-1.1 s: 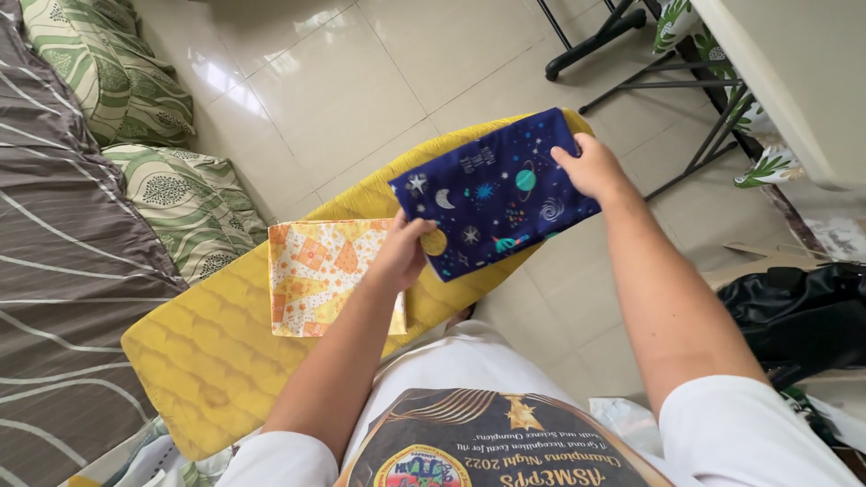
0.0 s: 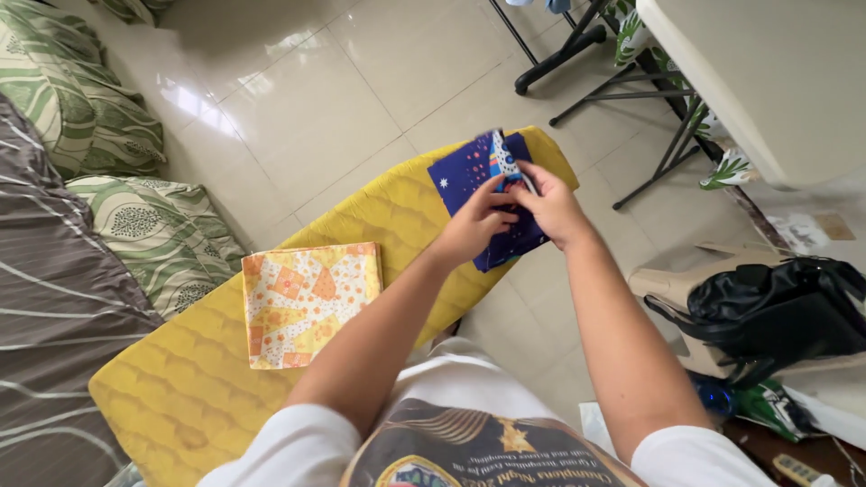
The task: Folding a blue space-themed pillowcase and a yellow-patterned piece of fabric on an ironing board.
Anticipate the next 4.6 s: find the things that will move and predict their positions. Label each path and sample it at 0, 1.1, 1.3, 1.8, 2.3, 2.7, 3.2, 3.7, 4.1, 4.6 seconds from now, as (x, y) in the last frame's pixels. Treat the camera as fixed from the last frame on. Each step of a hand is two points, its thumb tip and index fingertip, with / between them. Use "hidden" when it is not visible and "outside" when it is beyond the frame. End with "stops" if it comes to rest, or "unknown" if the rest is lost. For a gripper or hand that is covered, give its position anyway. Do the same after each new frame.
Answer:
yellow and orange patterned fabric: (311, 303) (317, 308) (348, 281) (505, 188) (518, 190) (515, 198) (489, 191) (476, 193) stops
left hand: (499, 219)/(496, 176) (276, 290)/(257, 299) (306, 261)/(311, 263) (507, 134)/(509, 108) (518, 131)/(515, 114) (521, 136)/(497, 133) (482, 138)/(458, 129) (497, 179)/(508, 142) (498, 178)/(508, 141) (393, 246)/(378, 206)
right hand: (513, 188)/(515, 166) (359, 296)/(375, 291) (385, 275)/(388, 267) (524, 245)/(533, 225) (542, 241)/(549, 228) (550, 225)/(545, 224) (540, 202)/(555, 201) (469, 209)/(509, 168) (468, 211)/(510, 168) (405, 276)/(418, 223)

